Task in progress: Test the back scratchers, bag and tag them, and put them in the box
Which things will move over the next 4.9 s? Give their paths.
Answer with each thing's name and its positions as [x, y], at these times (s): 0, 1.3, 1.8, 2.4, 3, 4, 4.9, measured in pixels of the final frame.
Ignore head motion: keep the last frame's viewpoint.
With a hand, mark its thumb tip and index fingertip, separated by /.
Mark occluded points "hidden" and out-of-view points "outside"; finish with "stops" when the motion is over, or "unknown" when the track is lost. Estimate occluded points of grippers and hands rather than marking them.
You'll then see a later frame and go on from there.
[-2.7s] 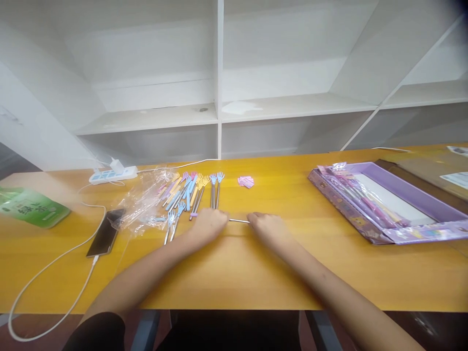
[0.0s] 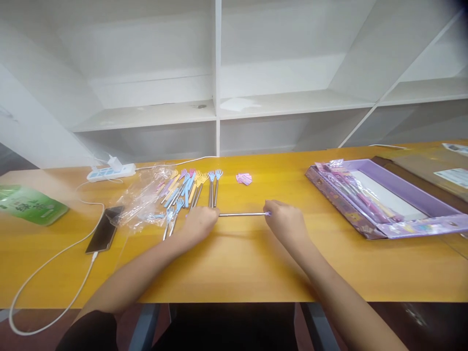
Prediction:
purple telescopic back scratcher: [240, 214] [230, 222] [234, 206] [255, 210] stops
left hand: [207, 218]/[212, 219] [219, 224]/[222, 224] [226, 220]/[227, 220] [168, 193]/[183, 178] [172, 194]/[177, 191] [173, 209]/[169, 195] [161, 188]/[165, 181]
right hand: [270, 212]/[264, 215] [241, 220]/[244, 226] [240, 207]/[237, 207] [251, 199]/[251, 208] stops

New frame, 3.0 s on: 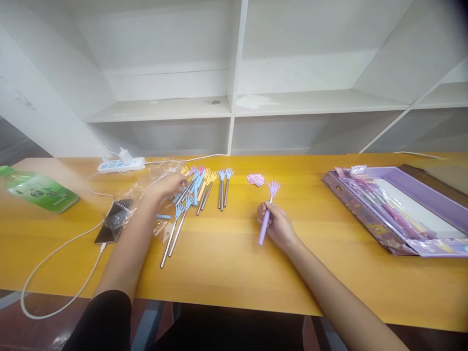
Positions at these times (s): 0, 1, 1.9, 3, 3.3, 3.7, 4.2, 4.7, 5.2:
purple telescopic back scratcher: [268, 213] [266, 213] [266, 212] [265, 213] [255, 210] [193, 206] [214, 211] [247, 222] [267, 209]
clear plastic packaging sleeve: hidden hidden [166, 189] [164, 172] [164, 165] [165, 167] [174, 173] [212, 188] [228, 182]
left hand: [181, 190]/[186, 187] [181, 205]/[178, 190] [171, 183]/[174, 177] unknown
right hand: [264, 201]/[264, 211] [262, 202]/[262, 213] [262, 202]/[263, 213] [261, 203]/[262, 214] [249, 206]/[247, 214] [181, 225]/[180, 219] [207, 202]/[196, 202] [233, 229]/[229, 223] [244, 211]/[247, 211]

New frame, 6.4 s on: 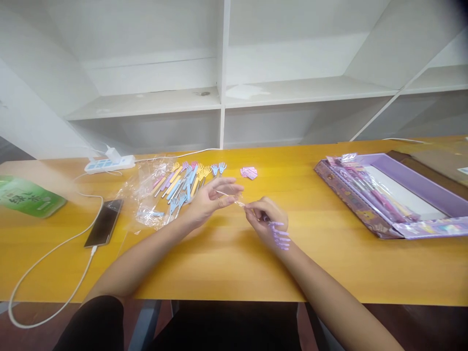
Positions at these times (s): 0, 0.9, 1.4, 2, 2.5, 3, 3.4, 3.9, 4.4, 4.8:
purple telescopic back scratcher: [269, 225] [266, 222] [265, 229] [255, 224] [248, 220] [247, 219] [247, 222] [249, 222] [251, 217] [252, 213]
clear plastic packaging sleeve: [223, 192] [222, 185] [222, 185] [220, 181] [200, 156] [210, 178] [211, 178] [211, 177] [207, 184] [217, 193]
left hand: [234, 201]/[236, 183] [221, 182]/[218, 175] [222, 183]/[217, 176] [210, 174]/[213, 166] [210, 175]/[214, 167] [211, 173]/[212, 167] [220, 182]/[215, 173] [212, 174]/[208, 164] [210, 173]/[204, 164] [231, 197]/[226, 185]

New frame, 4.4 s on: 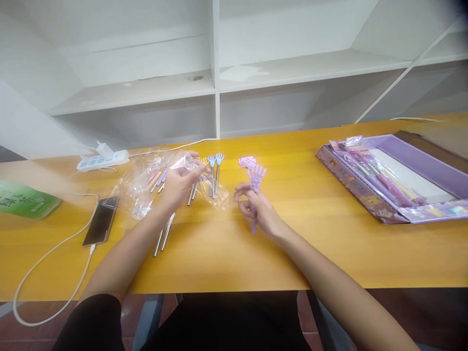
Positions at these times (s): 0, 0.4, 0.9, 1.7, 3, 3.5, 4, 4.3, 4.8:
purple telescopic back scratcher: [249, 209] [250, 205] [247, 209] [235, 204] [234, 209] [229, 210] [226, 211] [207, 195] [206, 193]
clear plastic packaging sleeve: [201, 177] [213, 187] [208, 189] [200, 181] [196, 183] stops
left hand: [203, 165]/[197, 156] [227, 190]/[222, 177] [224, 185]/[217, 189] [194, 162]/[196, 170] [185, 158]/[191, 168] [194, 165]/[199, 175] [204, 172]/[207, 184] [171, 151]/[176, 164] [176, 153]/[180, 163]

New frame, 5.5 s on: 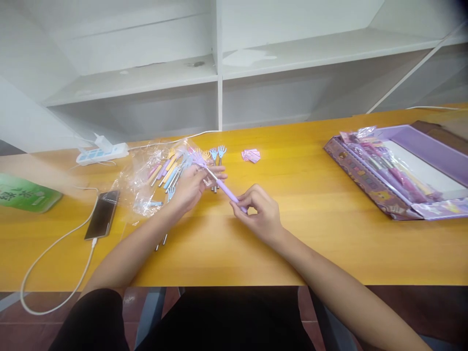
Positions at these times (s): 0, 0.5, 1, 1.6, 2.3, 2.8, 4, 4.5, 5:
purple telescopic back scratcher: [219, 181] [221, 180] [214, 173] [217, 171] [215, 169] [220, 172] [219, 172] [221, 171] [225, 174]
clear plastic packaging sleeve: [208, 171] [210, 169] [206, 165] [211, 165] [211, 164] [217, 166] [217, 164] [217, 160] [222, 165]
left hand: [212, 168]/[214, 164] [237, 191]/[237, 188] [230, 182]/[227, 177] [239, 199]/[238, 193] [239, 198]/[239, 185] [228, 195]/[234, 178] [229, 182]/[228, 178] [232, 187]/[231, 180] [235, 190]/[234, 185]
right hand: [235, 204]/[242, 210] [238, 200]/[241, 203] [238, 204]/[232, 199] [239, 197]/[237, 199] [237, 207]/[229, 201] [242, 207]/[225, 204] [235, 205]/[229, 203] [237, 199]/[233, 198] [247, 188]/[247, 178]

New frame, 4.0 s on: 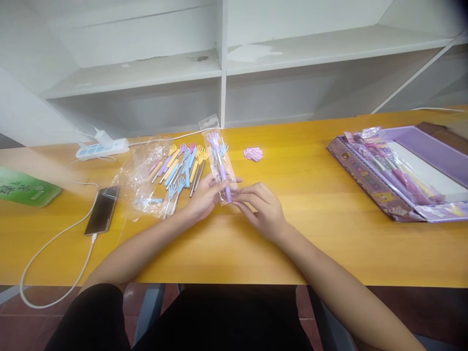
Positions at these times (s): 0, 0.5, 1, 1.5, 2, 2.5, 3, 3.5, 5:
purple telescopic back scratcher: [222, 170] [223, 168] [227, 172] [230, 170] [248, 167] [249, 169] [250, 165] [247, 165] [235, 158]
clear plastic packaging sleeve: [219, 161] [220, 157] [224, 162] [228, 161] [250, 158] [253, 160] [255, 156] [253, 155] [234, 147]
left hand: [231, 180]/[230, 175] [234, 184]/[233, 177] [237, 188]/[236, 183] [238, 188]/[239, 186] [242, 202]/[238, 187] [247, 212]/[240, 201] [244, 203]/[233, 204] [244, 204]/[229, 202] [240, 197]/[226, 194]
right hand: [236, 203]/[231, 201] [239, 197]/[235, 196] [249, 186]/[250, 177] [237, 193]/[236, 194] [244, 187]/[249, 192] [246, 185]/[252, 189] [243, 188]/[248, 192] [240, 192]/[246, 195] [239, 192]/[243, 193]

